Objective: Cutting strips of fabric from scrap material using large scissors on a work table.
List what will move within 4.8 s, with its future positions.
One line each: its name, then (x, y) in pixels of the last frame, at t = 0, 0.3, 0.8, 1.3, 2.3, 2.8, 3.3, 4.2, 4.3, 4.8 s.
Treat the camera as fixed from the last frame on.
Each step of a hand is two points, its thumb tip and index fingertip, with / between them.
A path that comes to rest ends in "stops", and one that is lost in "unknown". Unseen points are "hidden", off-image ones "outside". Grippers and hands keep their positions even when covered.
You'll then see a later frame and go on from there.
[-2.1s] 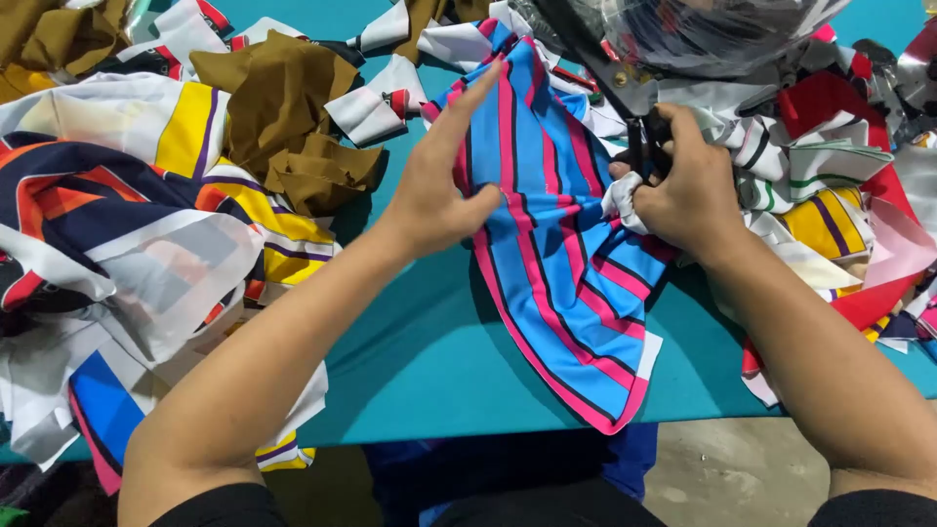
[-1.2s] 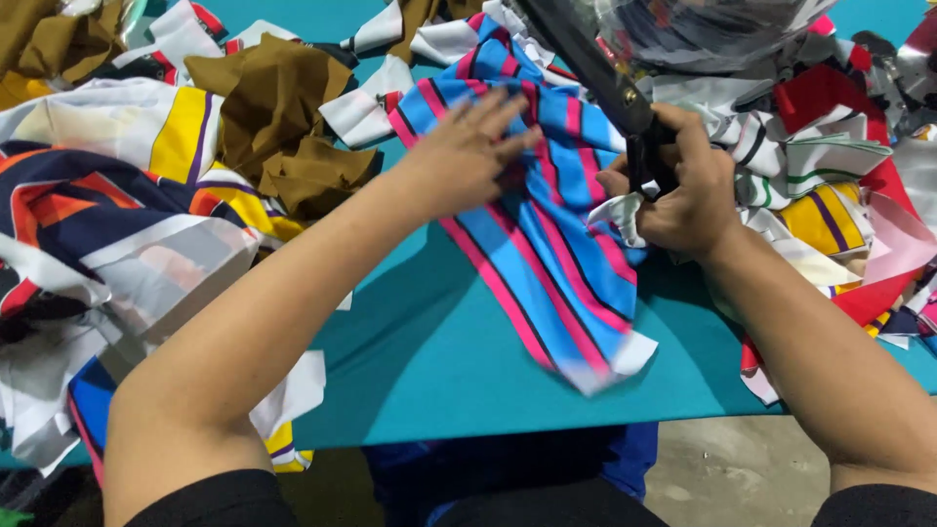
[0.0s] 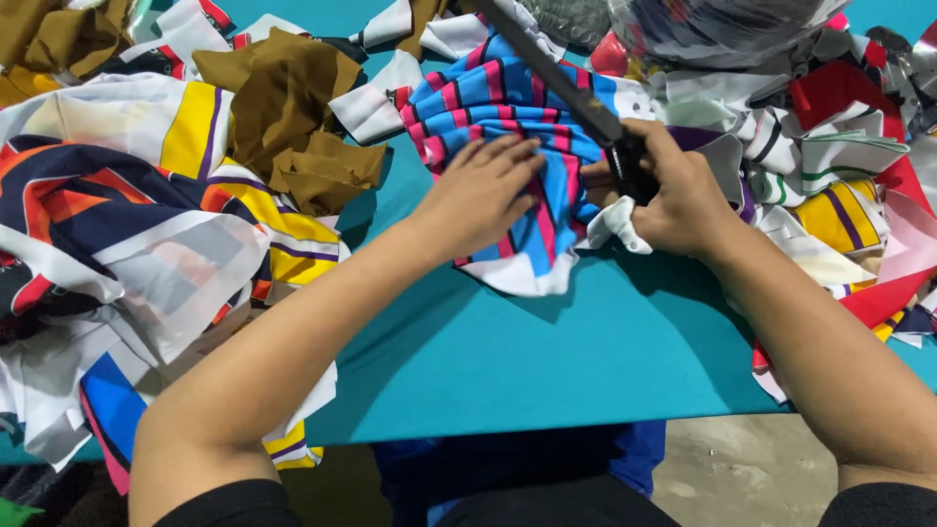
large black scissors: (597, 117) (597, 103) (615, 89) (576, 129) (637, 71) (613, 88) (612, 84) (627, 96) (628, 93) (619, 85)
blue fabric with pink and black stripes: (509, 154) (507, 143) (512, 164) (515, 157) (525, 157) (518, 151) (512, 133) (528, 155) (536, 163) (523, 145)
left hand: (536, 200)/(544, 159) (538, 226)/(528, 204) (552, 236)/(552, 240) (511, 185)/(496, 128) (508, 191)/(496, 123) (506, 154)/(456, 155) (519, 151)/(513, 151) (538, 172)/(529, 186) (518, 143)/(507, 83) (509, 66)/(505, 43)
right hand: (591, 197)/(605, 137) (606, 184)/(615, 116) (603, 198)/(629, 105) (607, 204)/(613, 127) (635, 155)/(658, 85) (608, 167)/(634, 97) (608, 169)/(633, 97) (611, 159)/(654, 92) (612, 162)/(653, 91) (612, 168)/(644, 97)

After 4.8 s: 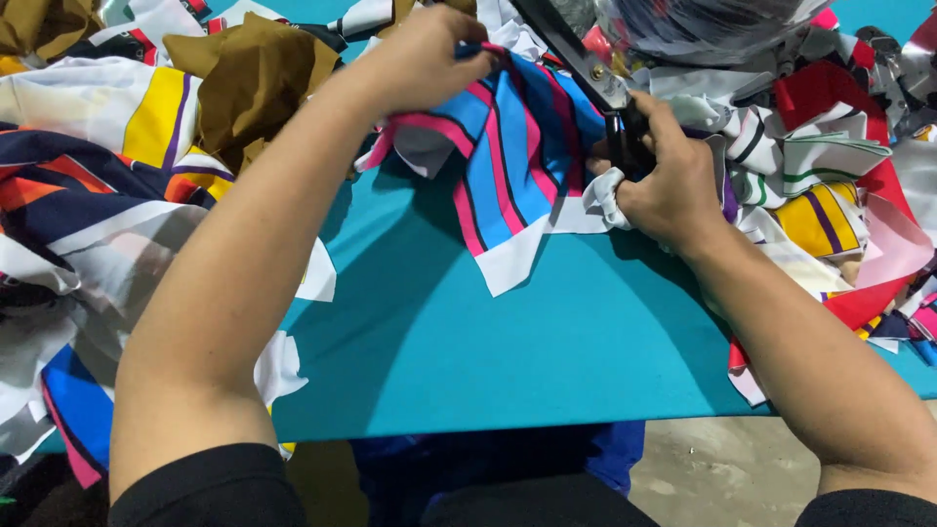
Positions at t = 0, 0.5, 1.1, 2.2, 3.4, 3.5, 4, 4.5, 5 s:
large black scissors: (600, 79) (584, 104) (550, 120) (580, 93) (555, 37) (521, 34) (490, 103) (597, 179) (576, 97)
blue fabric with pink and black stripes: (505, 139) (495, 98) (463, 104) (459, 112) (441, 110) (435, 112) (447, 109) (449, 119) (462, 126)
left hand: (491, 56)/(488, 33) (473, 69)/(430, 81) (447, 152)/(414, 67) (473, 181)/(480, 128) (482, 198)/(495, 148) (474, 210)/(490, 140) (480, 194)/(465, 102) (495, 222)/(489, 121) (527, 287)/(542, 187)
right hand: (593, 165)/(626, 93) (580, 188)/(608, 113) (612, 183)/(597, 114) (577, 178)/(591, 107) (508, 106)/(529, 29) (491, 79)/(498, 29) (539, 172)/(484, 140) (612, 294)/(592, 210) (553, 183)/(583, 95)

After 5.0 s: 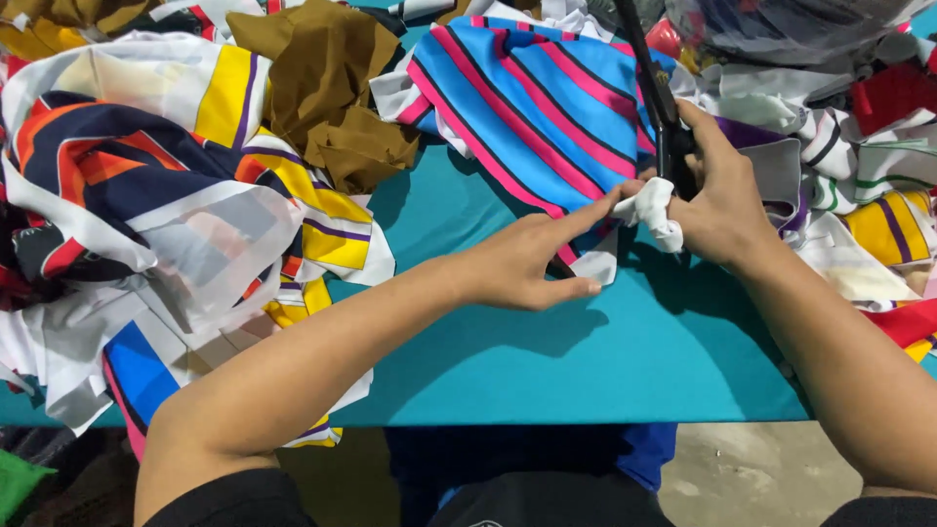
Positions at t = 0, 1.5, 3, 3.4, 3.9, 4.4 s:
large black scissors: (660, 100) (676, 103) (620, 124) (654, 99) (652, 102) (660, 99)
blue fabric with pink and black stripes: (539, 124) (573, 161) (543, 103) (538, 114) (533, 113) (535, 120)
left hand: (595, 290)/(617, 190) (510, 135)/(516, 130) (537, 187)/(559, 118) (571, 203)/(553, 99) (563, 191)/(569, 184) (547, 231)/(581, 187)
right hand: (629, 186)/(664, 98) (635, 198)/(685, 109) (604, 236)/(643, 127) (624, 207)/(673, 105) stops

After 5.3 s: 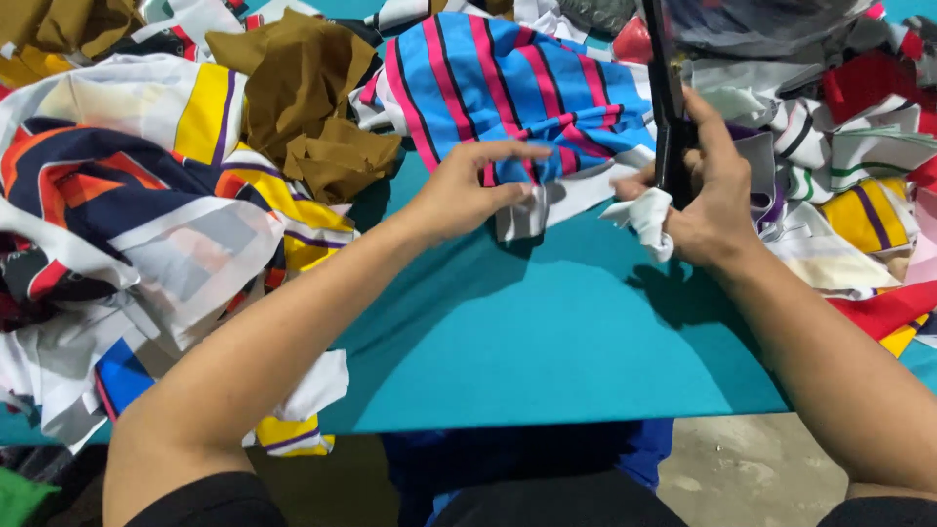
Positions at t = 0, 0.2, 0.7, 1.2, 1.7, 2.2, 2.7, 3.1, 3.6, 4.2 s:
large black scissors: (669, 88) (655, 101) (620, 115) (608, 206) (602, 298) (570, 264) (623, 313) (749, 220) (666, 101) (671, 102)
blue fabric with pink and black stripes: (512, 105) (511, 100) (500, 98) (498, 95) (513, 97) (512, 96) (513, 97) (536, 151) (550, 182) (552, 209)
left hand: (527, 187)/(551, 153) (516, 172)/(543, 132) (513, 169)/(508, 94) (514, 157)/(505, 95) (518, 166)/(506, 92) (524, 177)/(513, 93) (489, 134)/(500, 97) (600, 365)/(615, 286) (586, 306)/(611, 244) (449, 149)/(445, 114)
right hand: (617, 188)/(673, 87) (626, 199)/(655, 110) (604, 207)/(621, 113) (672, 285)/(599, 242) (683, 377)/(600, 326) (596, 360)/(561, 289) (648, 418)/(628, 322) (767, 224)/(708, 288) (619, 209)/(664, 110) (623, 205)/(676, 112)

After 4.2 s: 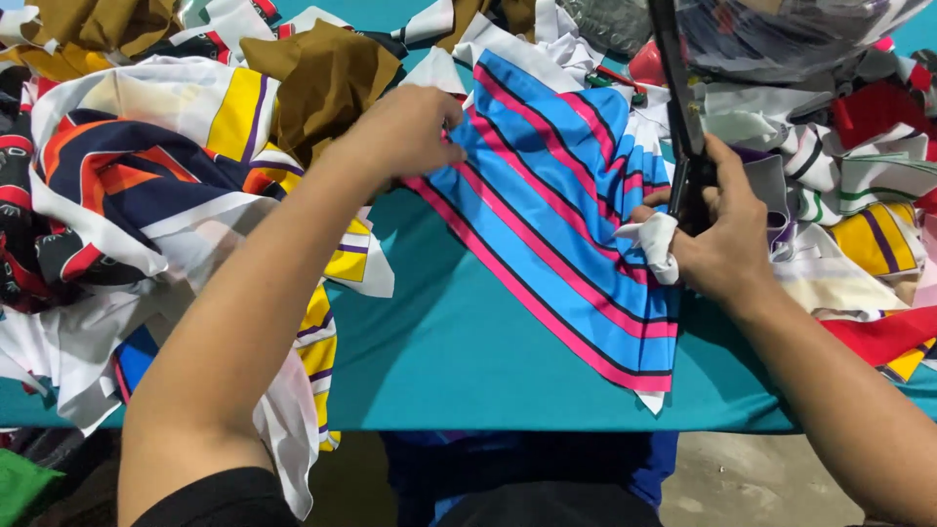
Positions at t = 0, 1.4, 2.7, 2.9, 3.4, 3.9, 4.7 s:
large black scissors: (685, 120) (719, 117) (651, 134) (645, 136) (661, 135) (666, 123) (676, 152)
blue fabric with pink and black stripes: (564, 220) (556, 179) (539, 129) (533, 128) (535, 125) (539, 122) (536, 103)
left hand: (466, 157)/(464, 124) (453, 20)/(453, 40) (492, 139)/(485, 145) (532, 207)/(544, 163) (514, 202)/(555, 191) (545, 195)/(586, 197) (529, 178)/(548, 135)
right hand: (635, 218)/(689, 130) (657, 207)/(714, 124) (613, 237)/(665, 139) (610, 238)/(662, 143) (616, 226)/(680, 142) (623, 221)/(689, 142) (658, 266)/(733, 137)

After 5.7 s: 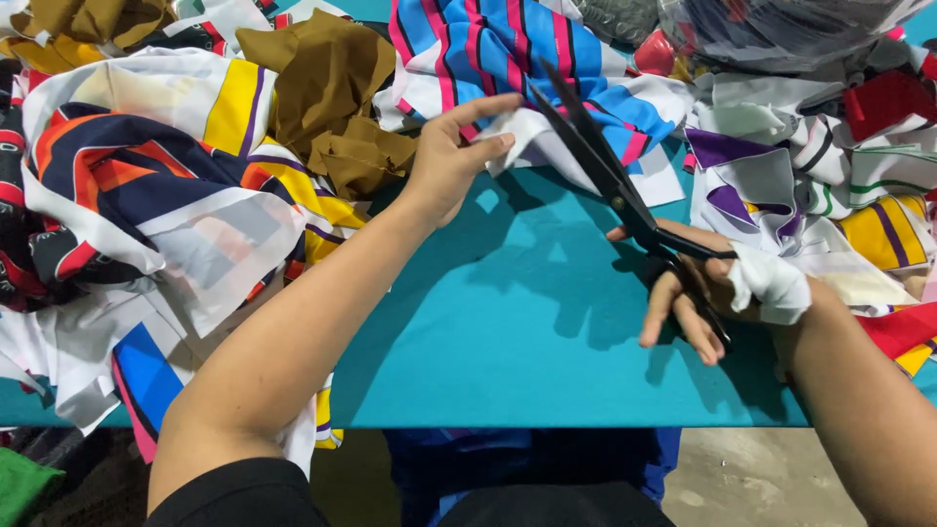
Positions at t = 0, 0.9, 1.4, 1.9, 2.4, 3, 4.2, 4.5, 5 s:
large black scissors: (622, 202) (599, 241) (575, 236) (579, 233) (578, 239) stops
left hand: (513, 142)/(517, 101) (514, 147)/(497, 78) (519, 154)/(498, 73) (538, 163)/(513, 81) (538, 166)/(515, 80) (535, 154)/(516, 77) (530, 145)/(518, 80) (543, 164)/(521, 77) (544, 168)/(522, 79)
right hand: (716, 265)/(611, 235) (677, 288)/(650, 356) (643, 309)/(571, 271) (629, 313)/(573, 273) (605, 323)/(570, 275) (621, 324)/(574, 278) (603, 327)/(574, 281) (606, 331)/(582, 279) (599, 329)/(574, 279)

